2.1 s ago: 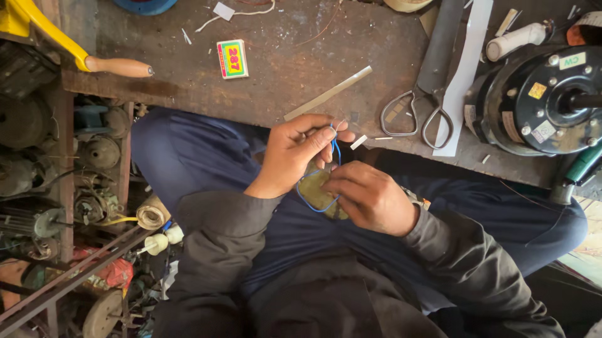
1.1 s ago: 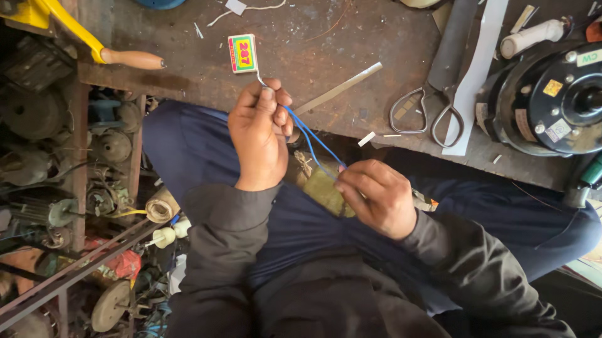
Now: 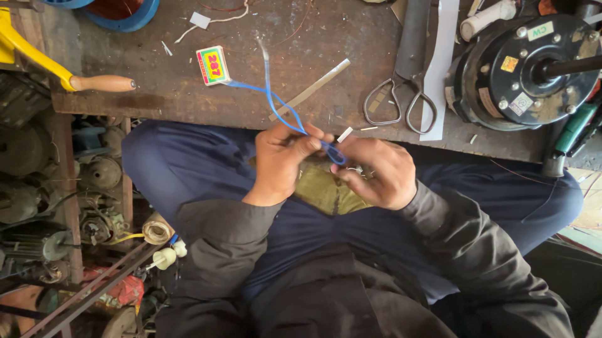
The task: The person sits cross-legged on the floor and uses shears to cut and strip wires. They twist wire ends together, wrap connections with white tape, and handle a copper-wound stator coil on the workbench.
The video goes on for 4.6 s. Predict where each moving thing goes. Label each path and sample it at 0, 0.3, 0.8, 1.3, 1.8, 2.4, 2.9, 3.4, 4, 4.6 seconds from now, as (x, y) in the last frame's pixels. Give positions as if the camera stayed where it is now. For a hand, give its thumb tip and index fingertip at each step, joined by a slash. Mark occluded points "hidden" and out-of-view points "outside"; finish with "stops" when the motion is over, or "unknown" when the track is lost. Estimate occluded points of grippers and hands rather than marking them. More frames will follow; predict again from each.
large metal shears: (407, 73) (421, 63) (432, 53) (369, 143) (372, 127) (470, 124) (410, 82) (428, 57) (433, 71) (433, 71)
blue insulated wire: (287, 115) (254, 102) (237, 86) (272, 8) (308, 67) (393, 41) (394, 58) stops
white insulated wire: hidden hidden outside outside outside outside outside (383, 76) (366, 149) (322, 156)
left hand: (317, 140)/(316, 132) (280, 112)/(279, 106) (270, 92)/(271, 84) (260, 12)/(277, 7) (342, 67)/(340, 80) (389, 55)/(387, 48) outside (282, 89)/(277, 80) (324, 107)/(323, 97) (287, 99)/(261, 58)
right hand: (340, 170)/(347, 154) (387, 94)/(409, 77) (410, 94)/(451, 55) (407, 184)/(357, 151) (400, 177)/(349, 147) (418, 185)/(412, 131) (385, 136)/(421, 89) (409, 95)/(426, 75) (446, 164)/(428, 161) (371, 165)/(367, 161)

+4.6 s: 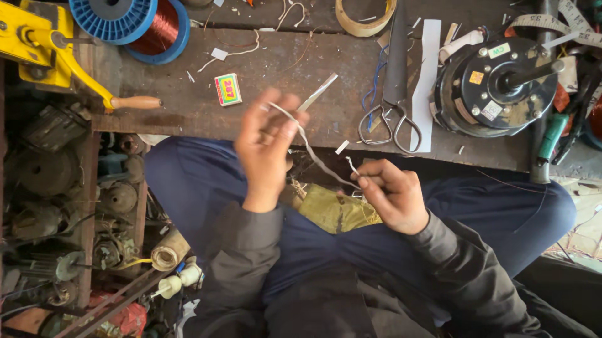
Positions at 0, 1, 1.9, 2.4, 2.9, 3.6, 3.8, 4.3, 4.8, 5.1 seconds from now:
large metal shears: (394, 92) (394, 92) (394, 92) (396, 88) (410, 151) (338, 149) (341, 153) (339, 151) (343, 152) (339, 154)
white insulated wire: (315, 158) (319, 173) (365, 159) (307, 119) (254, 111) (269, 117) (272, 119) (266, 121) (281, 126) (283, 128)
left hand: (291, 121)/(270, 89) (276, 135)/(273, 129) (356, 167)/(355, 160) (309, 131)/(319, 114) (263, 124)/(271, 106) (271, 132)/(282, 115) (275, 135)/(289, 119) (265, 136)/(283, 117) (290, 143)/(313, 125) (296, 140)/(322, 130)
right hand: (364, 178)/(361, 175) (335, 197)/(335, 193) (393, 156)/(385, 152) (392, 120)/(412, 99) (388, 177)/(416, 137) (335, 194)/(349, 151) (335, 195)/(350, 152) (336, 202)/(346, 156) stops

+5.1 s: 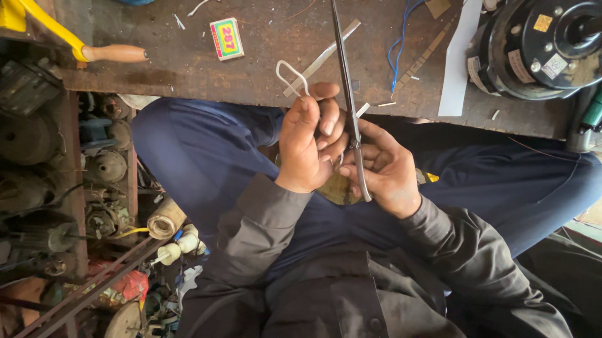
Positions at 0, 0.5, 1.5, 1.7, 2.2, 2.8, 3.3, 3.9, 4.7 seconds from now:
large metal shears: (352, 117) (347, 110) (401, 41) stops
white insulated wire: (296, 80) (300, 102) (260, 81) (261, 80) (215, 82) (133, 113) (239, 156) (339, 155) (341, 143)
copper-wound stator coil: hidden hidden outside outside outside (335, 31) (318, 52) stops
left hand: (303, 100)/(334, 88) (318, 114)/(335, 131) (271, 92)/(288, 107) (271, 89)/(289, 109) (230, 92)/(266, 110) (137, 109)/(164, 72) (263, 153)/(273, 119) (373, 137)/(373, 125) (368, 137)/(365, 120)
right hand: (344, 170)/(353, 120) (338, 165)/(359, 117) outside outside (596, 194)/outside (374, 85)/(350, 54) (334, 166)/(335, 128) (390, 151)/(384, 136) (409, 152)/(405, 150)

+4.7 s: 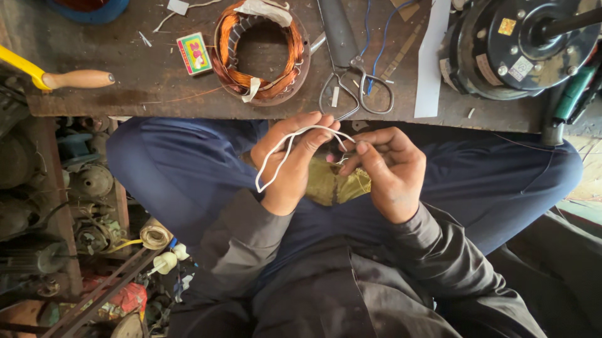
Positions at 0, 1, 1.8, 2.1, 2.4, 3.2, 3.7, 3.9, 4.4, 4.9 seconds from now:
large metal shears: (345, 54) (345, 54) (344, 38) (389, 140) (332, 201) (350, 179) (391, 40) (394, 33) (380, 7) (380, 7)
white insulated wire: (293, 141) (265, 139) (250, 130) (260, 112) (271, 112) (352, 159) (303, 153) (297, 147) (302, 124) (290, 138)
left hand: (320, 134)/(315, 115) (226, 123)/(258, 76) (211, 133)/(299, 85) (238, 119)/(299, 93) (259, 121)/(305, 91) (347, 173)/(350, 188) (286, 132)/(303, 131) (257, 141)/(264, 133) (257, 133)/(265, 124) (230, 140)/(215, 128)
right hand: (365, 146)/(361, 144) (327, 178)/(328, 178) (363, 84)/(392, 29) (415, 224)/(378, 162) (377, 258)/(326, 213) (361, 241)/(334, 205) (382, 79)/(430, 35) (384, 71)/(422, 44) (386, 81)/(408, 49) (336, 148)/(326, 134)

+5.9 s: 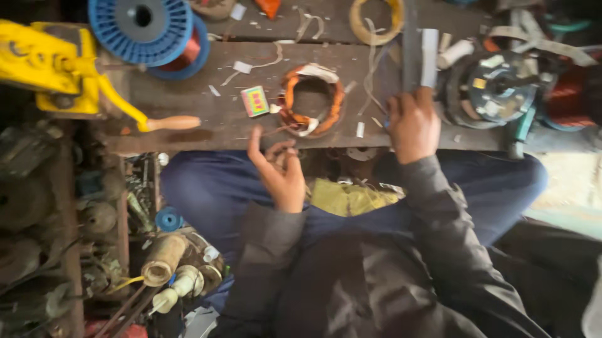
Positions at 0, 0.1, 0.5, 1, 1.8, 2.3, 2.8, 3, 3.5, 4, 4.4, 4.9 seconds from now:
blue insulated wire: (389, 98) (389, 98) (389, 98) (346, 178) hidden hidden (333, 211) hidden hidden hidden hidden hidden
copper-wound stator coil: (311, 100) (311, 100) (318, 106) (329, 109) stops
left hand: (290, 151)/(256, 129) (296, 152)/(264, 120) (314, 158)/(276, 127) (340, 177)/(331, 160) (346, 221)/(351, 210) (337, 178)/(339, 173) (340, 185)/(343, 182) (341, 184)/(343, 182) (340, 184)/(341, 181) stops
right hand: (391, 100)/(398, 102) (389, 97)/(397, 99) (415, 91)/(419, 95) (366, 188)/(370, 184) (334, 165)/(324, 168) (353, 193)/(349, 183) (352, 193)/(348, 189) (351, 196)/(349, 191) (352, 199)/(352, 192) (356, 189)/(355, 181) (350, 184)/(351, 178) (349, 186)/(348, 180)

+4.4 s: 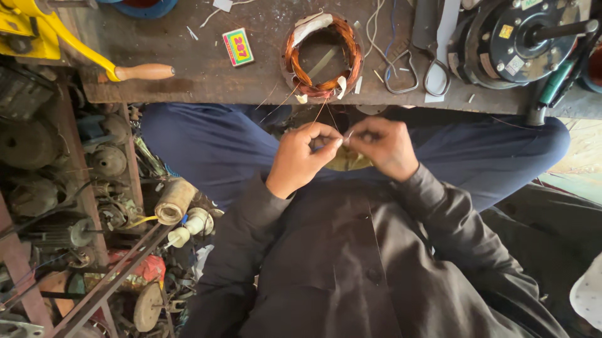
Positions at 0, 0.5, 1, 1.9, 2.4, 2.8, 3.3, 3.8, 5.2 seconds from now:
right hand: (346, 141)/(348, 135) (344, 144)/(344, 137) (344, 157)/(345, 150) (355, 137)/(355, 130) (346, 148)/(348, 142) (345, 154)/(347, 145) (350, 147)/(350, 141) (351, 143)/(350, 138) (354, 146)/(355, 140)

